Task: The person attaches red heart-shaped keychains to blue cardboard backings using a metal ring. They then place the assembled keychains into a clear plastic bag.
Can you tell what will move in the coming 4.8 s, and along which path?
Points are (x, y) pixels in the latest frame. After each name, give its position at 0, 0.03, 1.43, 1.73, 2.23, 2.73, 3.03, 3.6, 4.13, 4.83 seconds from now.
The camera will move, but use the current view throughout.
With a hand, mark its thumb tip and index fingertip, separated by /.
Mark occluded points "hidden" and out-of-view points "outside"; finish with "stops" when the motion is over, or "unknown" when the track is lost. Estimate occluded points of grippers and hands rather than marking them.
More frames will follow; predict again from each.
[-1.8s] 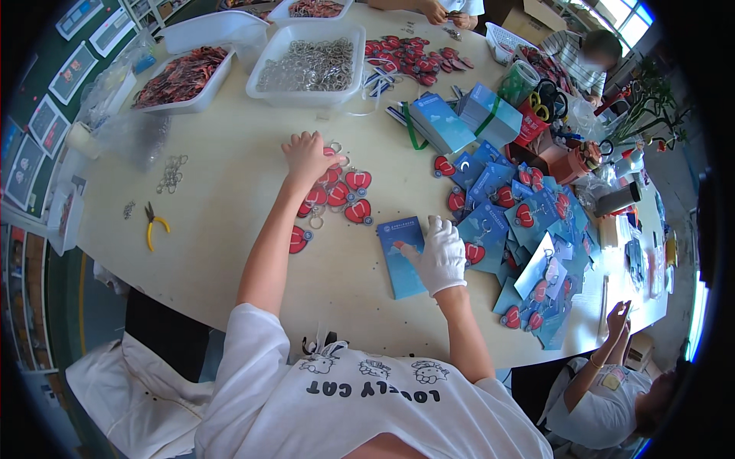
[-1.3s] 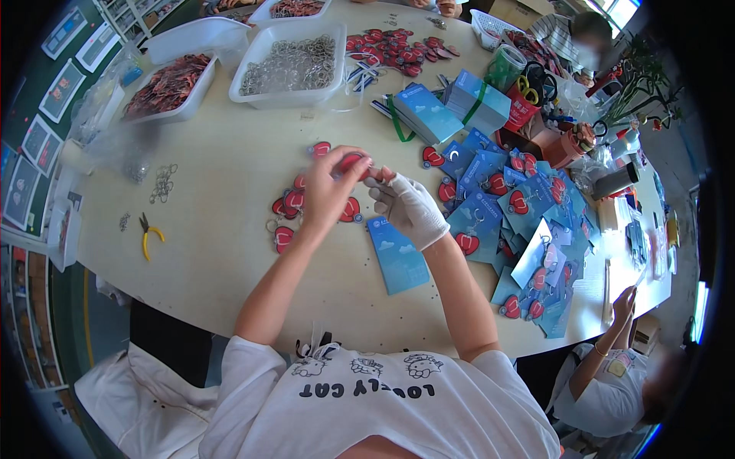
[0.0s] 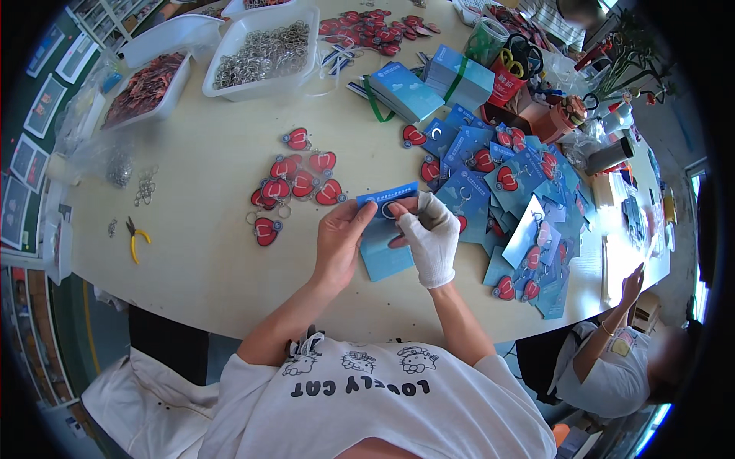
blue backing card: (382, 218) (382, 217) (524, 166) hidden hidden hidden hidden hidden hidden hidden
red heart keychain: (297, 140) (297, 140) (300, 139) (288, 132) (366, 196) (382, 270) (366, 257) (382, 247) (370, 238) (367, 236)
blue backing card: (388, 262) (388, 262) (388, 262) (388, 262) (388, 262) (376, 225) (380, 226) (377, 219) (373, 213) (365, 207)
left hand: (370, 204)/(372, 200) (371, 205)/(373, 201) (311, 145)/(287, 126) (306, 138)/(292, 126) (377, 202)/(368, 185) (367, 229)/(352, 203) (369, 216)/(355, 204) (362, 210)/(362, 196) (364, 210)/(358, 191) (350, 195)/(343, 192)
right hand: (401, 213)/(400, 209) (402, 210)/(404, 206) (533, 166)/(549, 153) (530, 156)/(551, 141) (385, 182)/(373, 179) (381, 238)/(379, 245) (388, 244)/(382, 243) (401, 217)/(392, 208) (391, 207)/(389, 204) (375, 206)/(390, 183)

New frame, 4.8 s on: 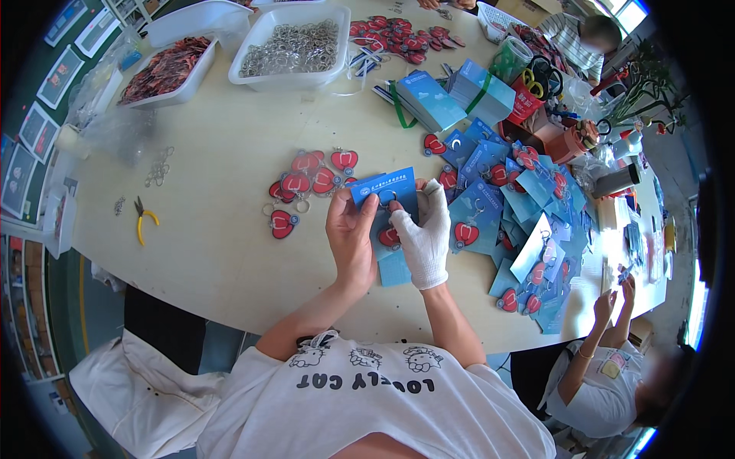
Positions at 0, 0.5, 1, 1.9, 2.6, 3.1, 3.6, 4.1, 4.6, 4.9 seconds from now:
red heart keychain: (390, 236) (389, 231) (391, 235) (397, 245) (407, 251) (495, 208) hidden hidden hidden hidden
blue backing card: (387, 209) (387, 207) (392, 206) (395, 217) (414, 220) (516, 195) hidden hidden hidden hidden
red heart keychain: (345, 160) (345, 160) (345, 160) (345, 160) (345, 160) (345, 160) (350, 146) (397, 192) (397, 254) (417, 241)
blue backing card: (373, 184) (373, 184) (373, 184) (373, 184) (373, 184) (373, 184) (373, 184) (373, 184) (383, 208) (398, 208)
left hand: (374, 196)/(367, 192) (373, 194)/(369, 184) (381, 200)/(374, 187) (379, 197)/(375, 184) (399, 196)/(390, 190) (360, 168)/(346, 151) (360, 154)/(352, 142) (395, 204)/(392, 179) (377, 197)/(361, 184) (380, 193)/(382, 196)
right hand: (396, 209)/(412, 188) (400, 204)/(411, 185) (402, 203)/(417, 184) (409, 206)/(414, 197) (418, 217)/(418, 199) (529, 189)/(528, 179) (452, 175)/(449, 162) (439, 172)/(422, 170) (388, 227)/(383, 224) (407, 206)/(407, 210)

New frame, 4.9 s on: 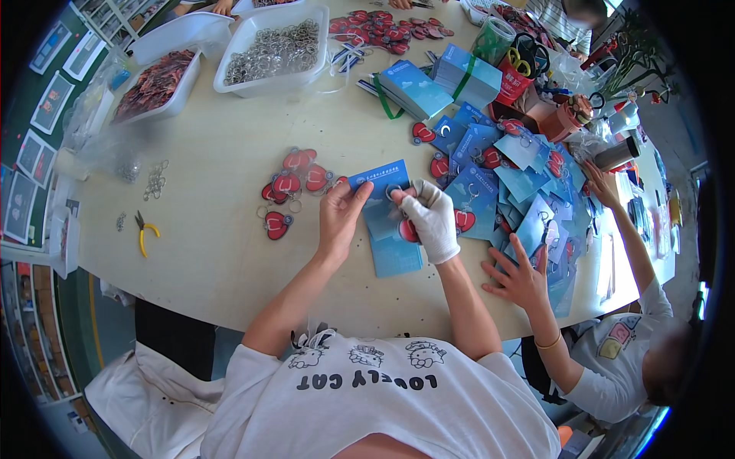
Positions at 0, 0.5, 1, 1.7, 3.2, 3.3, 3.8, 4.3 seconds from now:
red heart keychain: (410, 231) (411, 227) (396, 223) (385, 216) hidden hidden hidden hidden
red heart keychain: (340, 185) (340, 185) hidden hidden (378, 185) (381, 189) (415, 257) (402, 288)
blue backing card: (397, 255) (397, 255) (397, 255) (397, 255) (397, 255) (397, 255) (397, 255) (393, 222)
left hand: (370, 185)/(373, 188) (378, 186)/(383, 184) (364, 178)/(368, 181) (371, 167)/(377, 164) (392, 178)/(389, 179) (395, 178)/(395, 182) (385, 228)/(366, 198) (381, 216)/(367, 197)
right hand: (398, 197)/(399, 200) (396, 188)/(400, 197) (384, 189)/(394, 190) (407, 194)/(410, 179) (391, 232)/(388, 194) (398, 234)/(393, 214) (406, 245)/(403, 240) (392, 263)/(389, 254)

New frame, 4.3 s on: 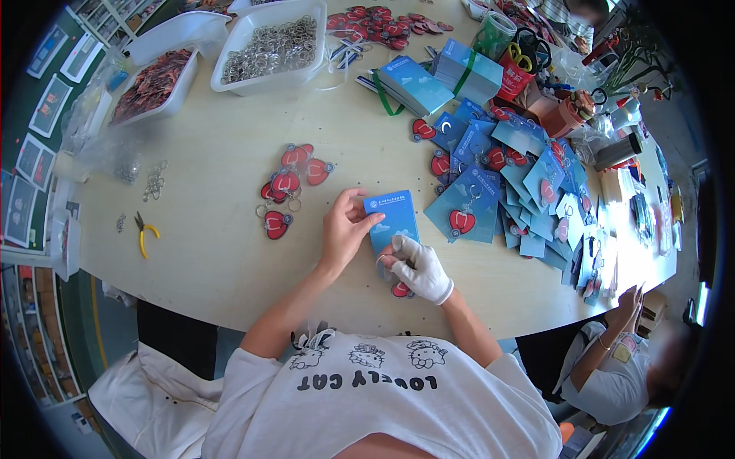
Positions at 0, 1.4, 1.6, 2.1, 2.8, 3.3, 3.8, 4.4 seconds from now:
red heart keychain: (403, 287) (389, 226) (384, 230) (491, 185) hidden hidden hidden hidden
blue backing card: (393, 223) (336, 223) (323, 224) (509, 173) hidden hidden hidden hidden
red heart keychain: (292, 157) (292, 157) (292, 157) (316, 158) (354, 159) (424, 247) (417, 259) (417, 231)
blue backing card: hidden (388, 234) (388, 234) (388, 234) (388, 234) (388, 234) (393, 222) (390, 212)
left hand: (381, 214)/(367, 196) (379, 199)/(370, 185) (372, 190)/(361, 178) (317, 160)/(300, 144) (349, 168)/(344, 162) (378, 206)/(366, 182) (386, 196)/(375, 188) (390, 205)/(378, 188)
right hand: (393, 262)/(389, 253) (406, 188)/(414, 176) (397, 198)/(399, 178) (531, 169)/(539, 152) (398, 180)/(374, 185) (417, 214)/(405, 222) (404, 228)/(401, 210) (412, 205)/(419, 195)

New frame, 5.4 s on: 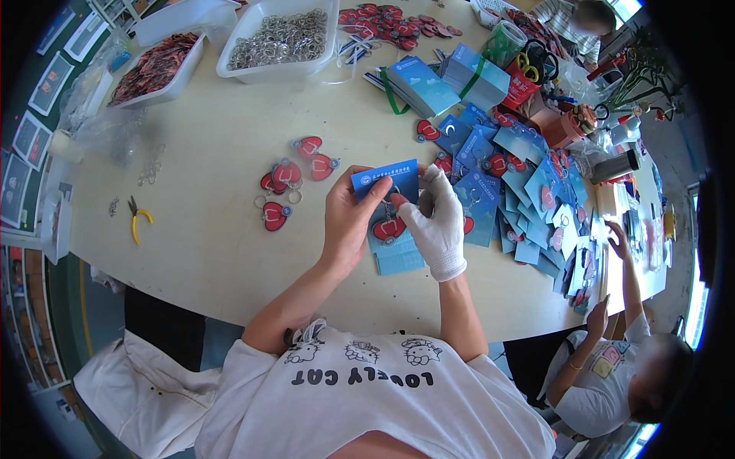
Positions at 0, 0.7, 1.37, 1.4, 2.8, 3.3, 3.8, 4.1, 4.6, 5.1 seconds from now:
red heart keychain: (388, 228) (551, 178) hidden hidden hidden hidden hidden hidden hidden hidden
blue backing card: (388, 199) (560, 175) hidden hidden hidden hidden hidden hidden hidden hidden
red heart keychain: (309, 146) (315, 147) (432, 212) (438, 213) (416, 241) (422, 232) (563, 194) hidden hidden hidden
blue backing card: (399, 258) (399, 258) (399, 258) (399, 258) (390, 207) (400, 200) (568, 180) hidden hidden hidden
red heart keychain: (322, 168) (322, 168) (322, 168) (322, 168) (322, 168) (322, 168) (318, 153) (339, 150) (432, 197) (393, 246)
blue backing card: hidden hidden hidden hidden (396, 241) (396, 241) (396, 241) (396, 241) (396, 241) (394, 222)
left hand: (387, 179)/(382, 178) (319, 156)/(308, 138) (392, 214)/(383, 190) (387, 210)/(375, 182) (383, 194)/(379, 185) (397, 188)/(393, 182) (311, 136)/(299, 129) (347, 144)/(339, 139) (424, 211)/(418, 185) (386, 226)/(380, 192)
right hand: (404, 199)/(413, 177) (575, 173)/(597, 171) (444, 184)/(420, 181) (446, 187)/(424, 186) (403, 196)/(404, 203) (420, 202)/(416, 192) (578, 178)/(598, 180) (463, 171)/(467, 150) (450, 193)/(438, 190) (392, 241)/(392, 235)

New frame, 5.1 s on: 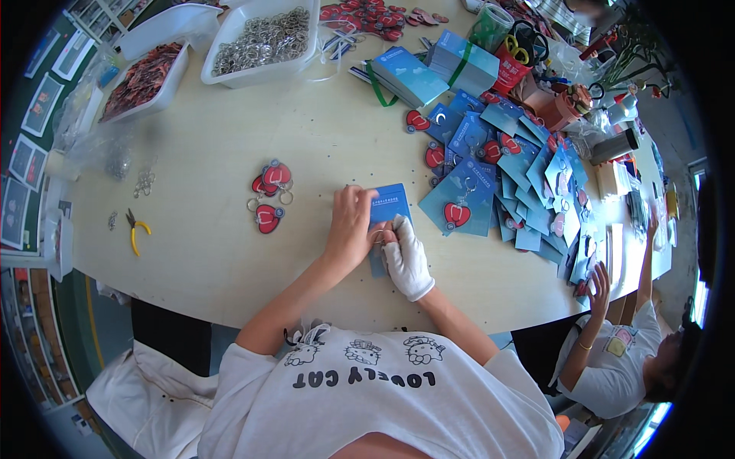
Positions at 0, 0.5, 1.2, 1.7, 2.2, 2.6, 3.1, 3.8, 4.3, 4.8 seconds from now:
red heart keychain: (387, 241) (375, 260) (404, 236) (393, 236) (385, 243) (402, 233) (560, 171) hidden hidden hidden
blue backing card: (388, 216) (377, 221) (375, 220) (375, 201) (360, 197) (378, 195) (576, 162) hidden hidden hidden
red heart keychain: (277, 176) (277, 176) (277, 176) (277, 176) (277, 176) (277, 176) (277, 168) (407, 228) (379, 241) (391, 216)
blue backing card: hidden (335, 178) (335, 178) (335, 178) (335, 178) (335, 178) (335, 178) (335, 178) (358, 194) (374, 197)
left hand: (381, 221)/(373, 186) (365, 213)/(357, 195) (358, 201)/(357, 185) (372, 202)/(370, 188) (352, 196)/(355, 184) (370, 186)/(369, 176) (288, 169)/(272, 156) (356, 209)/(350, 188) (347, 185)/(341, 175) (371, 193)/(371, 184)
right hand: (387, 235)/(387, 230) (373, 243)/(375, 243) (405, 205)/(403, 211) (389, 193)/(395, 195) (379, 200)/(394, 185) (401, 202)/(403, 178) (576, 167)/(595, 166) (411, 189)/(400, 192) (373, 206)/(365, 212) (390, 181)/(392, 181)

